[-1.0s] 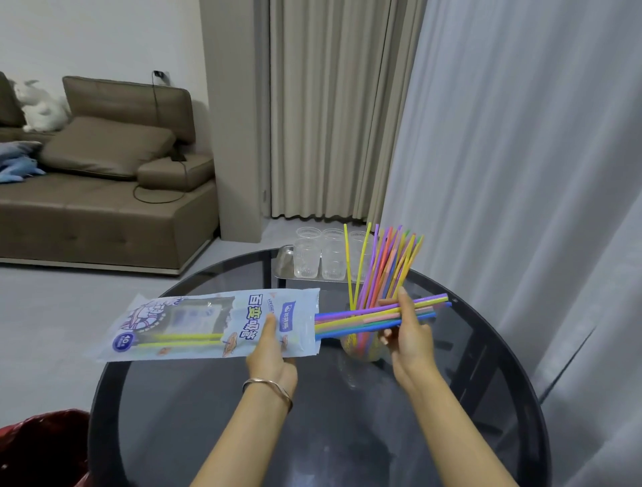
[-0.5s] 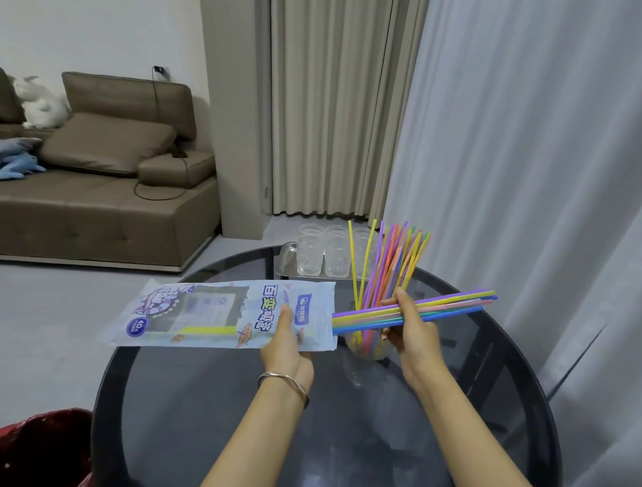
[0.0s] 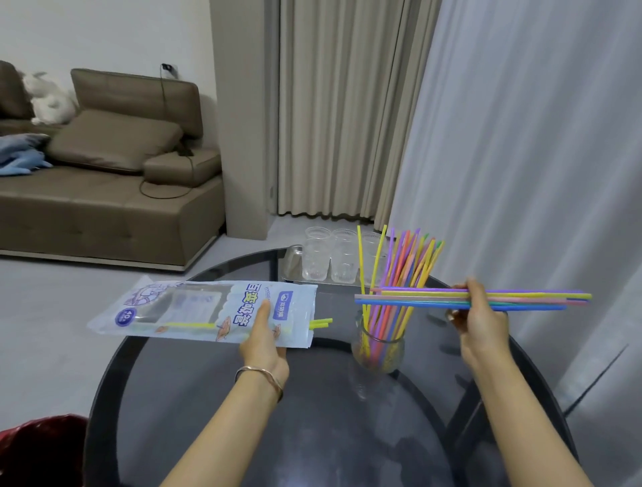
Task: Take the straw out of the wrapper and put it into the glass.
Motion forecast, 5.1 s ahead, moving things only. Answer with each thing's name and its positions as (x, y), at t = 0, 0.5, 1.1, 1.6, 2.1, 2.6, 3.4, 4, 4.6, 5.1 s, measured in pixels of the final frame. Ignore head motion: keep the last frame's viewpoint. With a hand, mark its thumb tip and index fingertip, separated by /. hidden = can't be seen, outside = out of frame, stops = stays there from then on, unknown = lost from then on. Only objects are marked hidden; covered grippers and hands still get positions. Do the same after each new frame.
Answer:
light blue plastic straw wrapper: (206, 312) (221, 306) (218, 302) (223, 301) (241, 276) (284, 236) (203, 278) (233, 292) (237, 287) (239, 287)
bunch of multicolored straws: (471, 299) (453, 271) (394, 283) (392, 288) (399, 298) stops
pair of yellow straws: (236, 325) (250, 320) (247, 316) (252, 315) (266, 303) (307, 327) (328, 317) (444, 308) (401, 280) (390, 287)
left hand: (272, 300)/(267, 300) (284, 296)/(277, 294) (280, 292)/(276, 288) (284, 291)/(279, 287) (310, 295)/(306, 291) (329, 294)/(322, 284) (272, 288)/(265, 278) (294, 295)/(288, 288) (297, 291)/(290, 286) (297, 290)/(290, 285)
right hand: (468, 277)/(456, 286) (437, 252)/(433, 267) (380, 262)/(407, 270) (378, 262)/(400, 253) (371, 322)/(367, 327) (338, 362)/(327, 365) (397, 314)/(397, 322) (461, 290)/(440, 307) (392, 261)/(399, 285) (378, 271)/(394, 285)

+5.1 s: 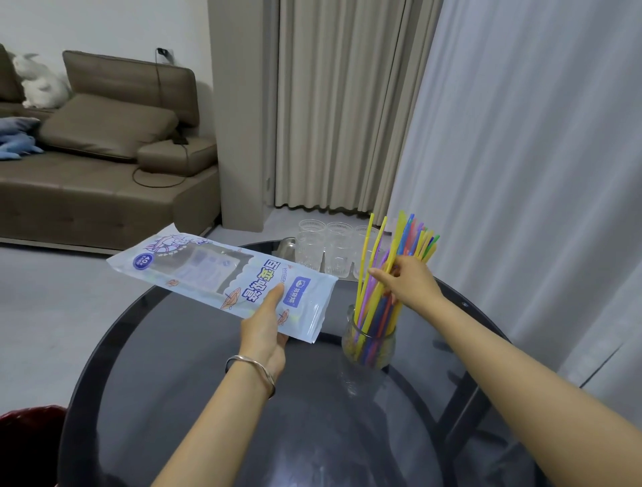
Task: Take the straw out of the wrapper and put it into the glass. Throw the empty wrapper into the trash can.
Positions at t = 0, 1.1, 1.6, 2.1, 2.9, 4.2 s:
light blue plastic straw wrapper: (225, 279) (263, 284) (261, 296) (298, 365) (266, 306) outside
left hand: (285, 284)/(278, 278) (314, 303)/(314, 292) (268, 307)/(277, 303) (294, 330)/(299, 299) (248, 318)/(258, 335) outside
right hand: (369, 266)/(386, 280) (359, 314)/(352, 323) (338, 327)/(329, 335) (377, 308)/(351, 312) (313, 331)/(299, 341) (48, 434)/(69, 401)

